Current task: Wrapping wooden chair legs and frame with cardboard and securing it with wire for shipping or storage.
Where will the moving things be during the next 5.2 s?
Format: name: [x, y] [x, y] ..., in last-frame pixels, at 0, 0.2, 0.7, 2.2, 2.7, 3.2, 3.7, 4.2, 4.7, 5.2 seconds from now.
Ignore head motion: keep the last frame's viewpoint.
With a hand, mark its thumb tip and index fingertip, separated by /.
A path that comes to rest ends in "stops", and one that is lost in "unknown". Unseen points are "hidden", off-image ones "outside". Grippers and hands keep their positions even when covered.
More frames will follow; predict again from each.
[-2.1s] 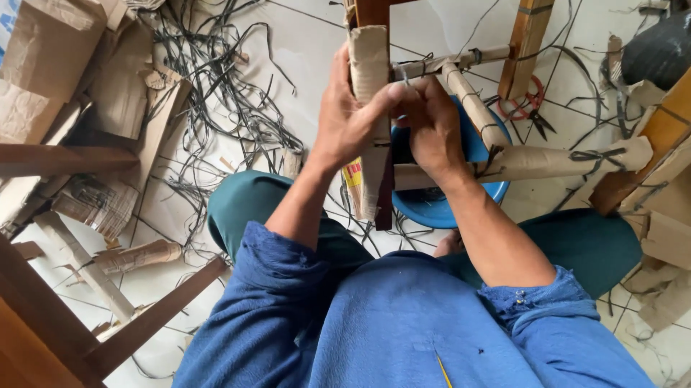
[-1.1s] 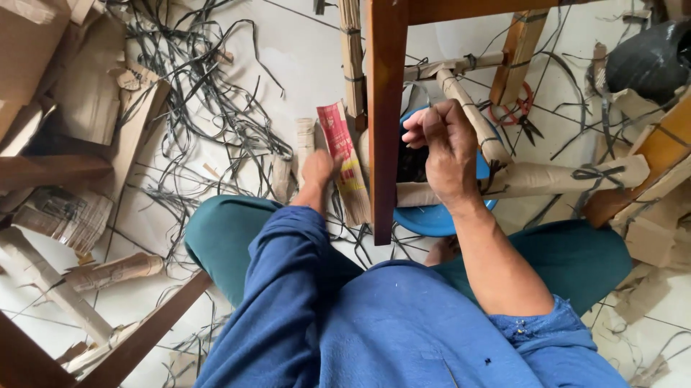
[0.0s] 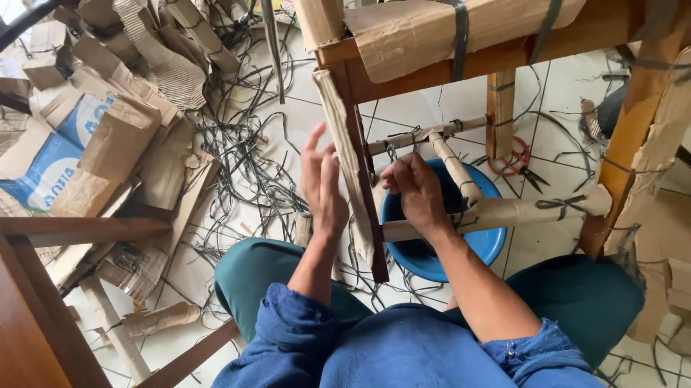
cardboard strip with red and yellow print: [345, 167] [349, 169] [335, 148] [360, 185] [356, 185] [350, 187] [351, 198] stops
black tie strip: [391, 157] [387, 156] [270, 270] [353, 122] [345, 126] [333, 136] [346, 136] [370, 135] [366, 132] [363, 129]
left hand: [338, 158]/[340, 139] [355, 137]/[327, 108] [365, 147]/[319, 118] [325, 111]/[341, 99] [314, 122]/[322, 108] [340, 134]/[336, 117] [365, 141]/[355, 126] [365, 130]/[364, 125] [359, 133]/[371, 125] [356, 131]/[362, 117]
right hand: [396, 161]/[385, 175] [397, 163]/[388, 175] [312, 270]/[311, 279] [370, 126]/[357, 140] [378, 132]/[358, 114] [368, 171]/[381, 134] [359, 130]/[358, 126] [378, 143]/[377, 141] [354, 146]/[352, 138] [368, 128]/[369, 125]

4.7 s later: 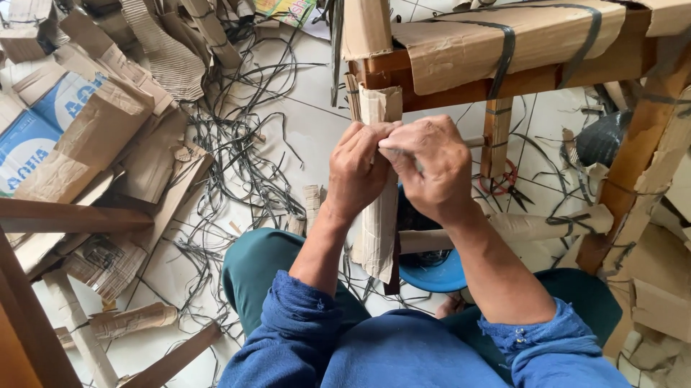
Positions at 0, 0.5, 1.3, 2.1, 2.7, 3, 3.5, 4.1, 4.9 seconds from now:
black tie strip: [395, 133] [392, 130] [374, 131] [393, 134] [383, 126] [382, 125] [387, 131] [379, 141] [376, 145]
left hand: [387, 134]/[402, 126] [383, 131]/[393, 117] [391, 134]/[394, 124] [391, 135]/[394, 127] [385, 141]/[392, 133] [383, 138]/[383, 132] [382, 135]/[378, 132] [367, 146]/[366, 151] [359, 150]/[363, 158]
right hand: [387, 143]/[384, 136] [397, 129]/[397, 127] [398, 137]/[397, 135] [393, 136]/[393, 142] [391, 125]/[383, 127] [386, 126]/[383, 136] [400, 114]/[395, 135] [394, 130]/[398, 141] [391, 133]/[392, 148]

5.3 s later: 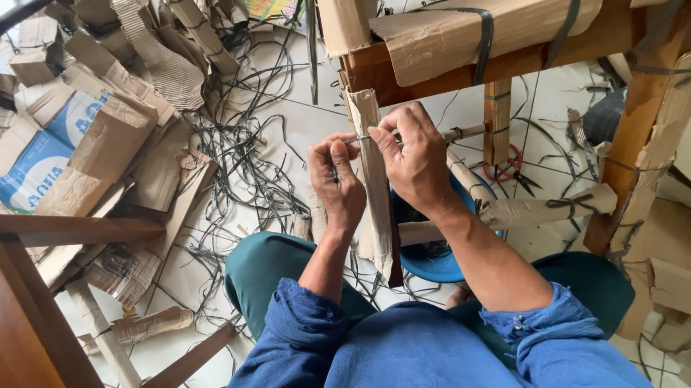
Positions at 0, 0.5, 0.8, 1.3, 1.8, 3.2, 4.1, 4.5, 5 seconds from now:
black tie strip: [362, 138] [370, 135] [370, 127] [378, 121] [387, 124] [378, 120] [367, 124] stops
left hand: [338, 140]/[349, 148] [345, 127]/[356, 140] [340, 117]/[349, 130] [371, 125]/[378, 116] [378, 126]/[381, 120] [373, 118]/[378, 113] [365, 130]/[337, 108] [367, 130]/[336, 109] [365, 129]/[335, 113]
right hand: [371, 126]/[383, 137] [375, 124]/[386, 134] [383, 120]/[389, 132] [381, 123]/[387, 133] [380, 128]/[379, 105] [385, 118]/[386, 121] [377, 130]/[371, 127] stops

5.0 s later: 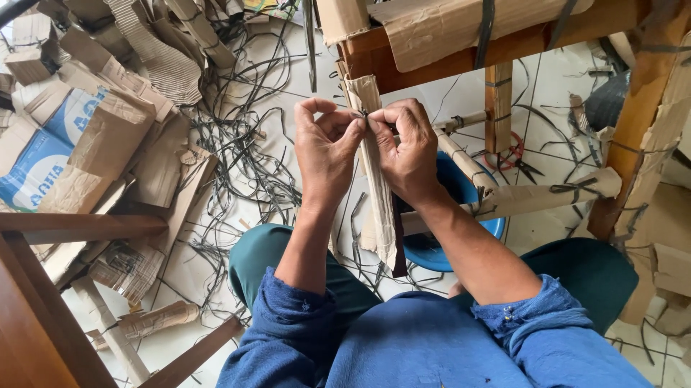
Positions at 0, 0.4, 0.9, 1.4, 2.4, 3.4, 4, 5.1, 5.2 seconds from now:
cardboard strip with red and yellow print: [376, 172] [376, 172] [376, 172] [376, 172] [355, 139] [373, 157] [371, 158] [358, 145] [358, 148]
black tie strip: [364, 114] [362, 117] [369, 117] [371, 122] [341, 102] hidden hidden hidden hidden
left hand: [362, 120]/[330, 105] [363, 120]/[335, 110] [360, 122]/[339, 119] [354, 139]/[336, 142] [374, 197]/[386, 194] [403, 190]/[379, 193] [382, 203]/[388, 192] [398, 197]/[382, 194] [398, 195]/[383, 193]
right hand: [372, 116]/[371, 119] [367, 118]/[366, 105] [381, 102]/[376, 106] [394, 104]/[385, 116] [397, 252]/[401, 244] [386, 255]/[388, 226] [393, 257]/[400, 219] [433, 207]/[432, 208] [461, 204]/[453, 208]

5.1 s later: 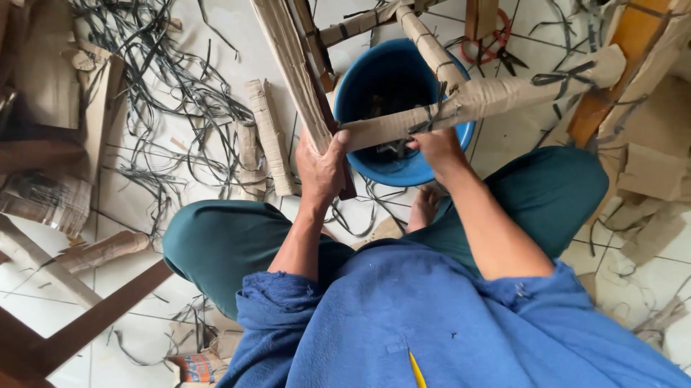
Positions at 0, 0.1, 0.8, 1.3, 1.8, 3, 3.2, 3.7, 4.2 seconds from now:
cardboard strip with red and yellow print: [292, 65] [291, 69] [298, 90] [297, 107] stops
black tie strip: [412, 144] [418, 143] [471, 153] [441, 166] [412, 171] [405, 167] [410, 177] [406, 171] [411, 170]
left hand: [353, 132]/[337, 126] [353, 130]/[337, 124] [349, 131]/[331, 121] [345, 159]/[322, 141] [393, 175]/[394, 185] [407, 182]/[407, 189] [410, 187]/[409, 191] [406, 180]/[409, 175] [404, 188]/[408, 178]
right hand: [402, 132]/[402, 133] [433, 130]/[424, 135] [498, 136]/[487, 139] [460, 148]/[451, 152] [480, 139]/[467, 146] [410, 167]/[408, 172] [409, 167]/[409, 164] [409, 175]/[409, 168] [419, 165]/[413, 162]

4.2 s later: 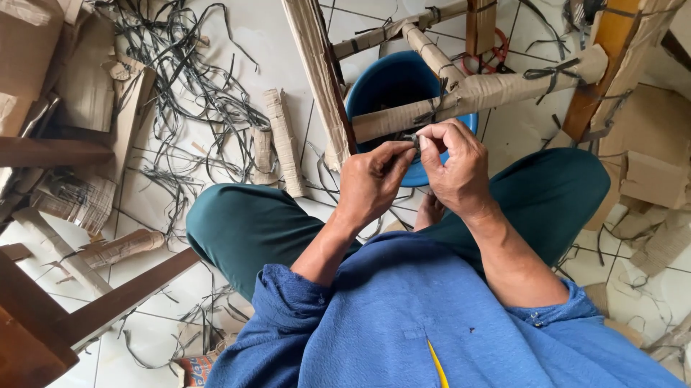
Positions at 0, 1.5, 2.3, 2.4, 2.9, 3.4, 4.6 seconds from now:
black tie strip: [415, 140] [426, 154] [327, 101] [330, 100] [336, 94] [314, 95] [322, 100]
left hand: [408, 156]/[412, 148] [410, 164]/[419, 170] [303, 104]/[310, 103] [307, 97]/[311, 104] [309, 87]/[314, 88] [324, 105]/[320, 101] [322, 113]/[307, 93]
right hand: [422, 135]/[417, 133] [439, 134]/[437, 140] [385, 49]/[395, 55] [359, 50]/[374, 56] [332, 59]/[333, 62] [336, 97]/[324, 74] [333, 97]/[334, 108]

